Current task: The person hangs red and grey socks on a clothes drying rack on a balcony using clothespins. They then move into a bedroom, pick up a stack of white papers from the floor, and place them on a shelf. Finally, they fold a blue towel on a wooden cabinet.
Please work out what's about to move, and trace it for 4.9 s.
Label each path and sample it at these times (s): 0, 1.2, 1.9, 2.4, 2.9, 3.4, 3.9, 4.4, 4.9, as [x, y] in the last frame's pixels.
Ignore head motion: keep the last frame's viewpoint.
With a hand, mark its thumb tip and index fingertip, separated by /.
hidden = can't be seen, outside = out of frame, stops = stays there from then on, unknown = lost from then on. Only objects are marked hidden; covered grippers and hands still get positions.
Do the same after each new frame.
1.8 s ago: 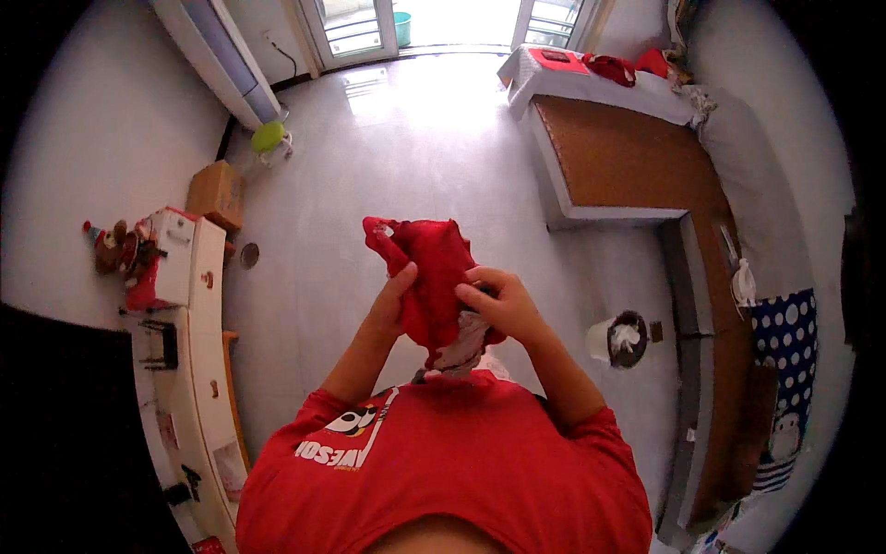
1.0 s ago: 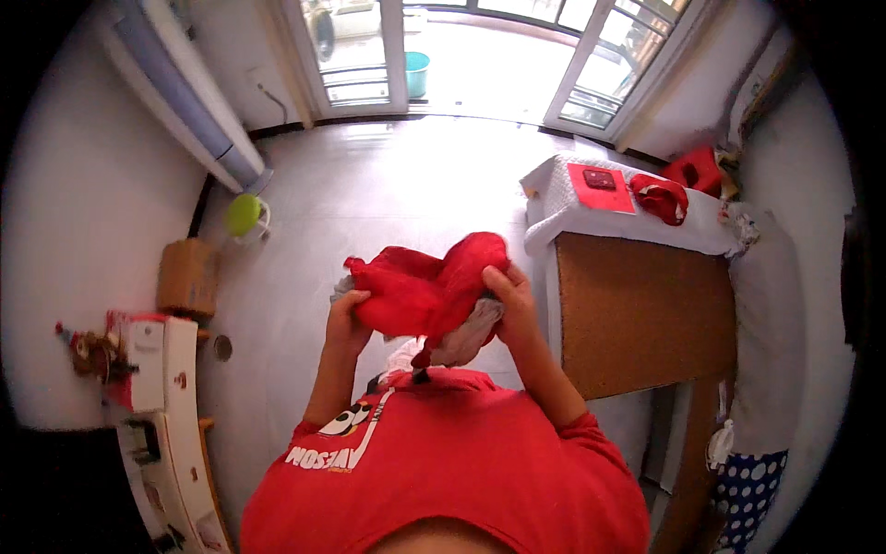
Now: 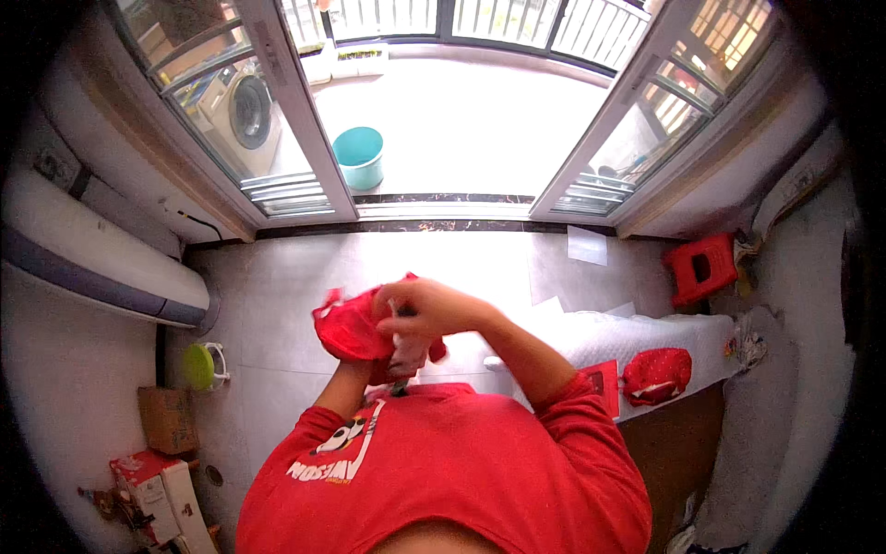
red bra: [353, 325] [413, 46] [376, 36] [366, 6] [338, 6] [314, 14] [309, 6] [301, 10] [300, 10]
grey socks: hidden [419, 48] [371, 26] [355, 5] [319, 8] [297, 16] [295, 5] [288, 11] [286, 11]
pale pink underpants with navy waistband: [407, 349] [464, 41] [406, 19] outside [317, 8] [296, 18] stops
red underpants: hidden [479, 38] [413, 12] outside [341, 4] [317, 5] [316, 3] [305, 6] [308, 5]
left hand: [384, 286]/[398, 281] [414, 42]/[414, 42] [363, 12]/[361, 13] outside/[356, 0] [311, 6]/[313, 9] [298, 16]/[294, 19] [294, 10]/[288, 14] stops
right hand: [386, 329]/[380, 311] [439, 25]/[433, 34] [385, 13]/[390, 21] outside [335, 3]/[334, 6] [310, 6]/[307, 9] [298, 6]/[299, 9] stops

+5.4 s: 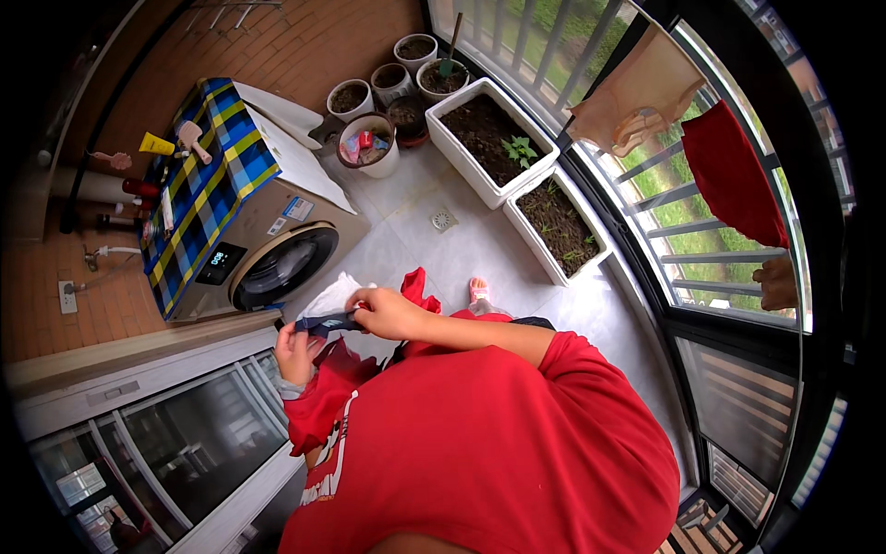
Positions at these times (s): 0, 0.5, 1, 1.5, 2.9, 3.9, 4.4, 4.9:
red bra: [325, 399] [328, 389] [324, 390] [317, 376] [288, 361] [333, 375] [295, 284] [318, 157]
grey socks: [288, 388] [284, 381] [275, 378] [253, 376] [237, 323] [275, 367] [262, 267] [297, 144]
pale pink underpants with navy waistband: [332, 312] [338, 312] [336, 311] [332, 288] [348, 250] [379, 280] [343, 192] [350, 103]
red underpants: [418, 291] [425, 292] [448, 268] [433, 300] [457, 217] [449, 251] [397, 151] [378, 88]
left hand: [303, 331]/[300, 321] [323, 327]/[314, 303] [293, 313]/[294, 305] [274, 310]/[265, 298] [268, 256]/[269, 251] [318, 314]/[321, 309] [294, 211]/[296, 203] [350, 106]/[352, 105]
right hand: [359, 318]/[357, 313] [372, 286]/[364, 279] [390, 286]/[390, 278] [401, 254]/[393, 246] [413, 166]/[422, 166] [435, 250]/[433, 242] [373, 144]/[385, 151] [352, 91]/[359, 99]

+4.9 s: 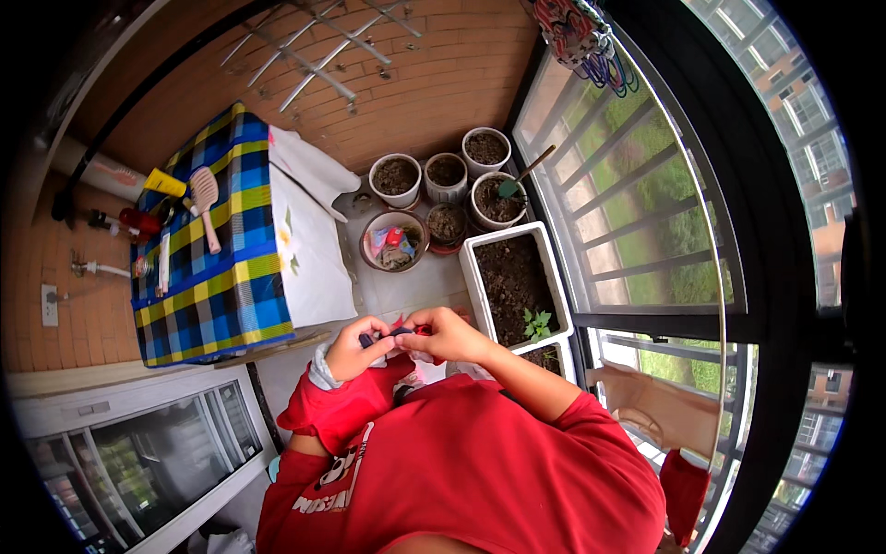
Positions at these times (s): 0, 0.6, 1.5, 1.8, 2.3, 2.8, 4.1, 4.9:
red bra: [342, 404] [370, 313] [360, 277] [349, 271] [356, 282] [349, 279] [356, 289] [361, 261]
grey socks: [321, 370] [337, 275] [349, 247] [342, 242] [341, 254] [340, 249] [345, 256] [357, 228]
pale pink underpants with navy waistband: [392, 342] [389, 238] [393, 211] [383, 207] [384, 220] [380, 218] [384, 228] [397, 204]
red underpants: [429, 346] [463, 232] [372, 50] [366, 53] [343, 35] [381, 48] [395, 78] [424, 35]
metal lattice clip hanger: [321, 48] [321, 48] [322, 54] [322, 48] [323, 53] [319, 56] [321, 19] [322, 25]
left hand: [391, 342]/[393, 332] [380, 226]/[381, 224] [383, 207]/[385, 207] [376, 204]/[379, 203] [375, 214]/[378, 215] [377, 212]/[380, 211] [382, 220]/[384, 219] [395, 190]/[399, 192]
right hand: [400, 341]/[404, 343] [446, 193]/[441, 200] outside outside outside [371, 2]/[367, 2] [380, 48]/[370, 29] [410, 8]/[407, 10]

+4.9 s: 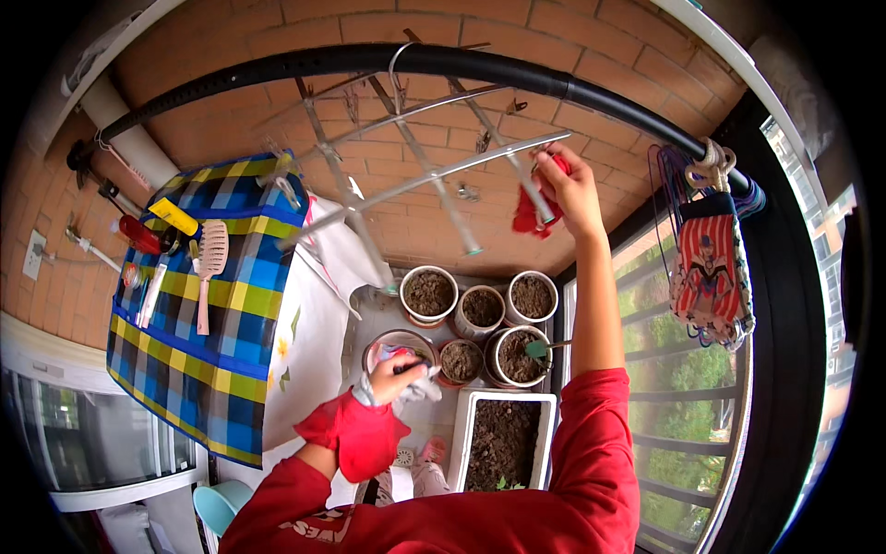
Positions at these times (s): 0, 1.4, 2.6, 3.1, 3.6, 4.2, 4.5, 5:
red bra: [356, 432] [393, 373] [391, 388] [342, 323] [429, 247] [385, 265] [359, 267] [361, 270]
grey socks: [364, 392] [421, 336] [395, 336] [343, 263] [436, 177] [394, 203] [380, 208] [376, 210]
pale pink underpants with navy waistband: [418, 384] [529, 310] [505, 323] [442, 272] [499, 246] [443, 205] [420, 251] [402, 251]
red underpants: [540, 204] [526, 308] [528, 314] [543, 312] [526, 345] [549, 325] [372, 351] [515, 388]
metal lattice clip hanger: [413, 150] [425, 153] [422, 152] [416, 157] [438, 154] [396, 157] [376, 157] [369, 157]
left hand: [422, 369]/[425, 367] [496, 295]/[488, 282] [455, 294]/[447, 262] [396, 216]/[400, 202] [469, 118]/[477, 113] [436, 143]/[443, 143] [428, 158]/[432, 166] [431, 157]/[435, 173]
right hand: [540, 155]/[534, 153] [504, 252]/[521, 253] [518, 264]/[526, 256] [550, 248]/[557, 247] [560, 257]/[561, 257] [497, 318]/[491, 319] [391, 258]/[399, 239] [507, 291]/[499, 290]

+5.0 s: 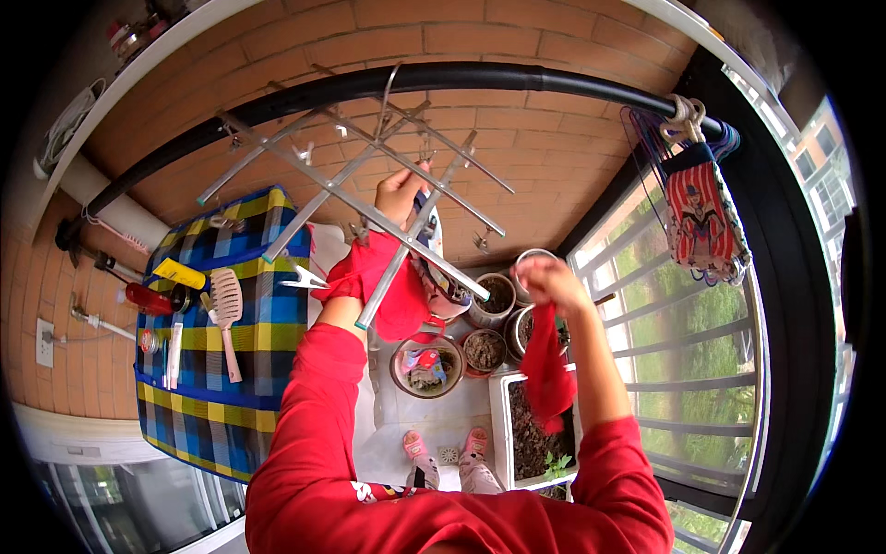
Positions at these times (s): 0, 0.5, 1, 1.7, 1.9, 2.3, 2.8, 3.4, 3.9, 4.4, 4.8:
red bra: [379, 285] [393, 291] [395, 311] [414, 327] [414, 330] [410, 350] [402, 350] [328, 392] [404, 394] [432, 389] [421, 430]
grey socks: [381, 226] [375, 220] [386, 255] [409, 267] [410, 272] [408, 288] [380, 290] [290, 330] [396, 319] [430, 314] [434, 363]
pale pink underpants with navy waistband: [436, 263] [454, 240] [483, 256] [492, 262] [491, 262] [482, 260] [525, 229] stops
red underpants: [547, 363] [501, 250] [541, 286] [518, 282] [524, 291] [517, 306] [507, 326] [493, 351] [585, 302] [552, 369] [553, 341]
metal lattice clip hanger: [363, 177] [357, 176] [372, 168] [420, 147] [412, 148] [401, 149] [401, 149] [401, 149] [405, 170] stops
left hand: [422, 165]/[429, 179] [418, 162]/[427, 161] [454, 234]/[463, 210] [471, 231]/[471, 222] [469, 233]/[473, 222] [457, 244]/[462, 233] [416, 248]/[425, 239] [318, 243]/[357, 242] [480, 266]/[485, 261] [504, 257]/[501, 244] [538, 333]/[535, 304]
right hand: [520, 275]/[512, 276] [506, 232]/[492, 216] [494, 235]/[495, 222] [496, 228]/[501, 220] [499, 234]/[505, 223] [439, 322]/[435, 309] [380, 246]/[383, 253] [506, 235]/[499, 242] [591, 250]/[582, 255] [570, 294]/[552, 293] [548, 314]/[549, 312]

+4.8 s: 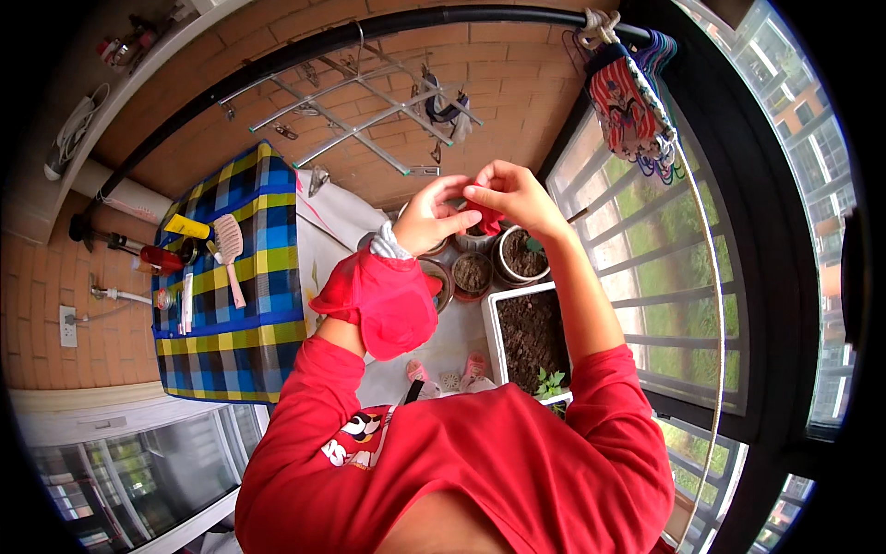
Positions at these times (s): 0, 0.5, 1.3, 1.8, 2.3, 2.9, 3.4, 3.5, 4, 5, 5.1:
red bra: [381, 302] [370, 350] [328, 374] [329, 375] [336, 379] [316, 392] [326, 399] [330, 397] [368, 381] [354, 242] [358, 239]
grey socks: [386, 242] [332, 287] [288, 317] [300, 315] [303, 321] [266, 344] [266, 353] [268, 354] [348, 324] [359, 194] [362, 192]
red underpants: [485, 216] [428, 264] [430, 251] [432, 253] [430, 243] [443, 298] [437, 284] [442, 294] [433, 316] [406, 171] [411, 171]
left hand: [470, 210]/[467, 188] [410, 228]/[416, 220] [344, 265]/[346, 259] [352, 270]/[348, 253] [342, 261]/[347, 259] [334, 291]/[321, 288] [312, 284]/[302, 272] [307, 285]/[298, 271] [427, 289]/[435, 272] [404, 155]/[398, 146] [406, 154]/[401, 144]
right hand: [471, 189]/[476, 190] [448, 288]/[445, 275] [506, 199]/[499, 184] [503, 186]/[488, 186] [499, 182]/[482, 187] [541, 232]/[532, 228] [551, 268]/[541, 251] [544, 275]/[536, 269] [446, 283]/[447, 279] [421, 123]/[416, 114] [422, 120]/[419, 114]

